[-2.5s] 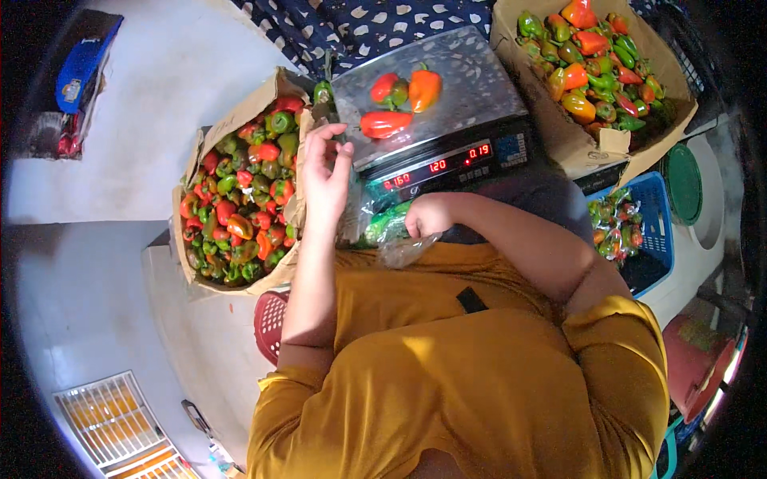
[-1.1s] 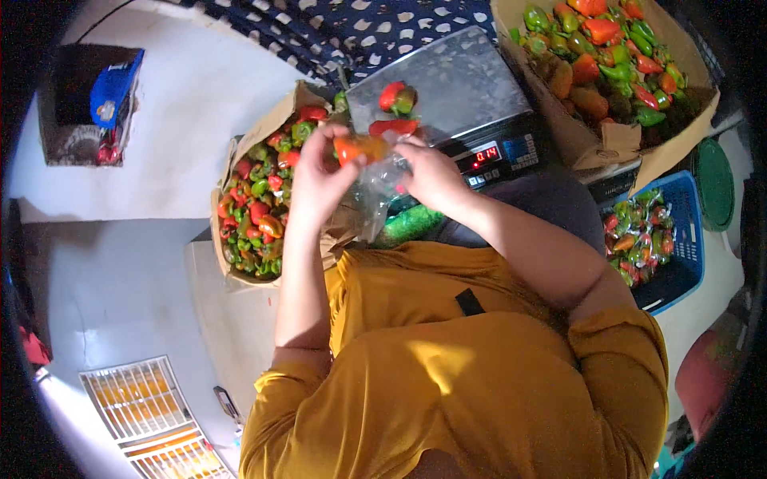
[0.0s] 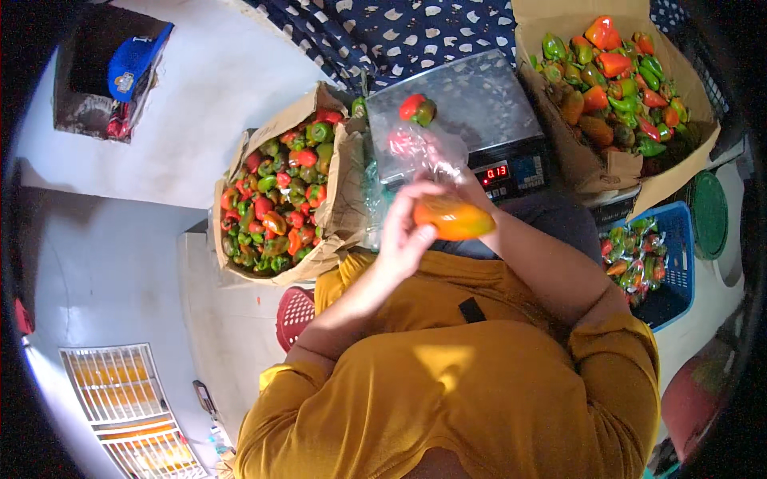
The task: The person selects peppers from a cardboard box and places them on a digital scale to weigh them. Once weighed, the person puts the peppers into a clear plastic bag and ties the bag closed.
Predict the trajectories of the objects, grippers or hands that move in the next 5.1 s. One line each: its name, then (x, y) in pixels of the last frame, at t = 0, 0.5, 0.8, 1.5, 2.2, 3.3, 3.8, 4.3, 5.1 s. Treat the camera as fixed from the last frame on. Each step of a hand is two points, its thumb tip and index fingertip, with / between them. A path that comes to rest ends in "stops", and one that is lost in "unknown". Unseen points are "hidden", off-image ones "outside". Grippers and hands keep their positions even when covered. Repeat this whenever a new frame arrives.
orange pepper: (453, 218) (453, 247) (465, 245) (400, 190) (379, 141) (395, 149) (390, 144) (396, 132) (420, 135)
clear plastic bag: (425, 156) (430, 170) (440, 163) (409, 195) (376, 161) (381, 169) (388, 170) (389, 160) (397, 162)
left hand: (432, 230)/(434, 188) (422, 225)/(460, 209) (434, 229)/(472, 208) (411, 199)/(399, 171) (348, 150)/(376, 137) (405, 172)/(376, 143) (407, 161)/(378, 138) (411, 152)/(376, 125) (416, 142)/(411, 120)
right hand: (434, 150)/(411, 152) (428, 149)/(417, 139) (421, 163)/(415, 131) (406, 220)/(386, 157) (397, 209)/(391, 184) (391, 214)/(399, 186) (393, 210)/(396, 207) (421, 175)/(421, 145) (406, 208)/(407, 202)

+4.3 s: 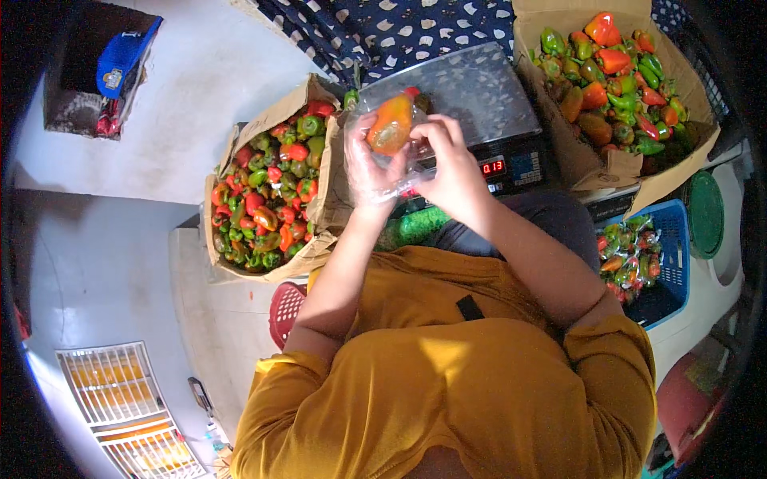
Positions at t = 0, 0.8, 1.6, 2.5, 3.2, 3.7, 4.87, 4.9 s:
orange pepper: (391, 125) (415, 129) (461, 96) stops
small red and green pepper pair: (416, 98) (416, 98) (416, 98) (416, 98) (412, 133) (460, 102) (478, 104) (478, 104)
clear plastic bag: (382, 153) (391, 156) (446, 131) (425, 123) (444, 112) (437, 114) (435, 128) (435, 128)
left hand: (406, 145)/(369, 118) (410, 135)/(405, 113) (452, 121)/(442, 86) (399, 98)/(395, 87) (405, 135)/(402, 120) (443, 107)/(442, 104) (456, 132)/(464, 118) (456, 133)/(463, 120)
right hand: (416, 169)/(416, 138) (400, 204)/(401, 197) (415, 193)/(414, 194) (440, 130)/(441, 111) (446, 133)/(436, 102) (413, 180)/(387, 140) (448, 139)/(450, 119) (451, 136)/(452, 115)

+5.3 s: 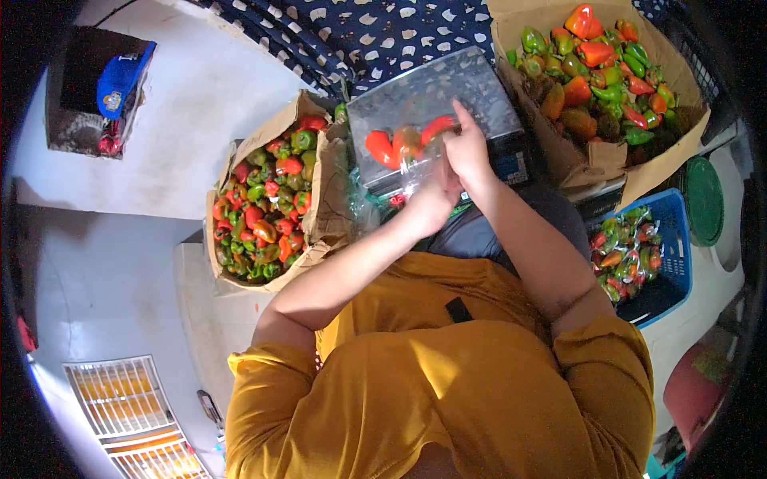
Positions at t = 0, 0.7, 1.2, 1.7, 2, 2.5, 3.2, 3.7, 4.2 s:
orange pepper: (407, 143) (400, 142) (394, 142) (417, 128) (417, 128) (420, 128) (425, 127) hidden hidden
long red pepper: (381, 150) (381, 150) (381, 150) hidden hidden hidden (375, 151) (396, 123) (307, 117)
small red and green pepper pair: (439, 129) (428, 137) (419, 144) (437, 104) (437, 104) (445, 97) (448, 98) stops
clear plastic bag: (424, 158) (423, 164) (393, 103) (388, 137) (370, 131) (418, 85) (398, 100) (383, 115) (387, 115)
left hand: (467, 178)/(465, 149) (427, 198)/(426, 173) (364, 71)/(375, 39) (328, 159)/(334, 153) (363, 174)/(357, 158) (377, 181)/(370, 171) (346, 162)/(340, 147) (406, 131)/(387, 107) (299, 140)/(282, 104)
right hand: (444, 131)/(453, 100) (427, 131)/(420, 105) (435, 135)/(411, 119) (415, 181)/(390, 170) (399, 189)/(369, 169) (475, 114)/(451, 72) (451, 128)/(427, 86) (441, 146)/(414, 106) (420, 166)/(405, 101)

